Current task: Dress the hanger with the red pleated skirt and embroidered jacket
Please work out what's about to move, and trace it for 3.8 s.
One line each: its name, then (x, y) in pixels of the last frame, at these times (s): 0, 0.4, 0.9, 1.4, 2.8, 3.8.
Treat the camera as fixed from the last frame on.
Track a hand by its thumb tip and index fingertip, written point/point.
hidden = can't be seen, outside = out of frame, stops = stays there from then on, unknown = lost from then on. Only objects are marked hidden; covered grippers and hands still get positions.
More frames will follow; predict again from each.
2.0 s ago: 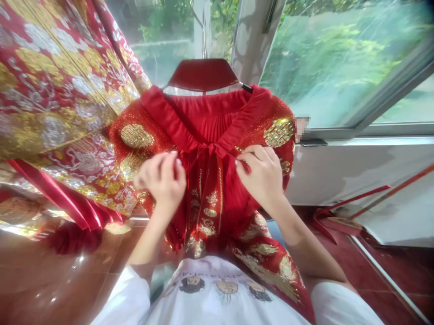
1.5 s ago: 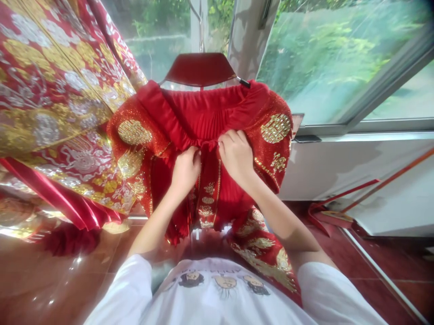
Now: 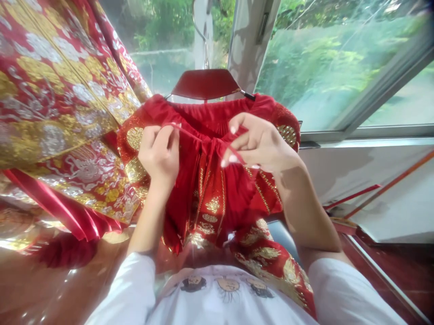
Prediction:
left hand: (177, 127)/(179, 132) (210, 142)/(208, 147) (197, 151)/(199, 152) (196, 140)/(190, 140) (169, 129)/(171, 127) (143, 101)/(133, 122)
right hand: (227, 157)/(232, 136) (214, 143)/(203, 124) (222, 146)/(213, 121) (228, 133)/(228, 110) (263, 117)/(265, 107) (278, 103)/(269, 108)

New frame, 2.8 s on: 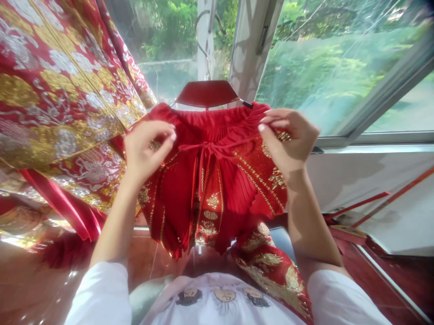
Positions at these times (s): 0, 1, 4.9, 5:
red jacket with gold embroidery: (271, 271) (271, 271) (171, 250) (166, 245)
left hand: (173, 133)/(174, 131) (149, 107)/(140, 126) (151, 235)/(148, 236) (145, 234)/(139, 238)
right hand: (261, 122)/(263, 113) (276, 109)/(268, 114) (194, 228)/(180, 220) (196, 219)/(181, 212)

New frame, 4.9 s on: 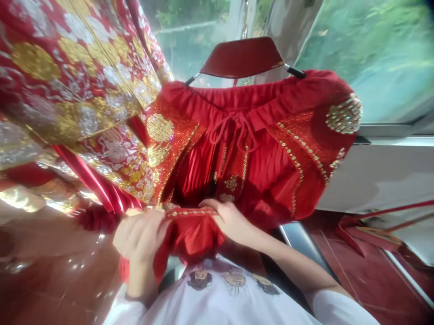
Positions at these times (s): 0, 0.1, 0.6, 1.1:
red pleated skirt: (234, 158) (234, 158) (234, 158) (229, 170)
red jacket with gold embroidery: (190, 233) (185, 227) (149, 231) (70, 186)
left hand: (169, 216)/(166, 216) (163, 214)/(157, 217) (170, 225)/(157, 209) (95, 144)/(58, 137)
right hand: (209, 213)/(196, 204) (212, 205)/(197, 197) (157, 214)/(127, 205) (165, 92)/(175, 102)

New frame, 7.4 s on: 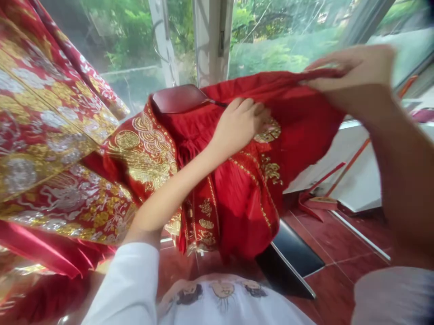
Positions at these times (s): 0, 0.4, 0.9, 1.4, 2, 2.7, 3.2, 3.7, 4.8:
red pleated skirt: (224, 185) (197, 202) (197, 202) (197, 202) (197, 202) (197, 202) (197, 202) (197, 202) hidden
red jacket with gold embroidery: (163, 162) (177, 175) (186, 177) (191, 167) (196, 166) (197, 169) (197, 166) (198, 167) (199, 169)
right hand: (305, 85)/(307, 75) (251, 176)/(243, 156) (210, 112)/(208, 101) (215, 88)/(233, 100) (224, 157)/(239, 132) (207, 201)/(209, 173) (223, 209)/(228, 198) (197, 213)/(196, 198) (220, 240)/(223, 237)

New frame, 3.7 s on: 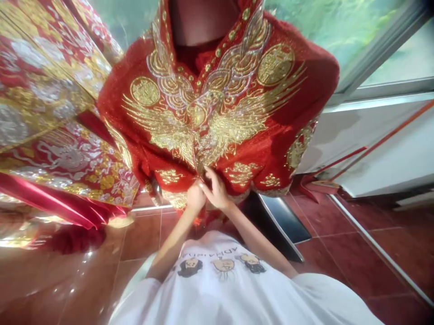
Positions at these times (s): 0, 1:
left hand: (208, 187)/(206, 186) (195, 205)/(195, 208)
right hand: (203, 184)/(203, 169) (223, 210)/(225, 207)

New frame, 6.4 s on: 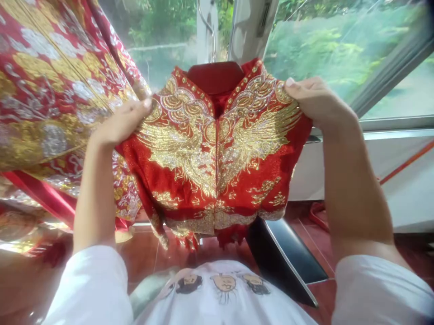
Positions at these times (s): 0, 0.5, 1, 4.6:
red jacket with gold embroidery: (216, 158) (216, 157) (215, 156) (276, 249)
left hand: (146, 102)/(141, 123) (153, 107)/(145, 126) (167, 113)/(159, 85) (153, 165)/(144, 158)

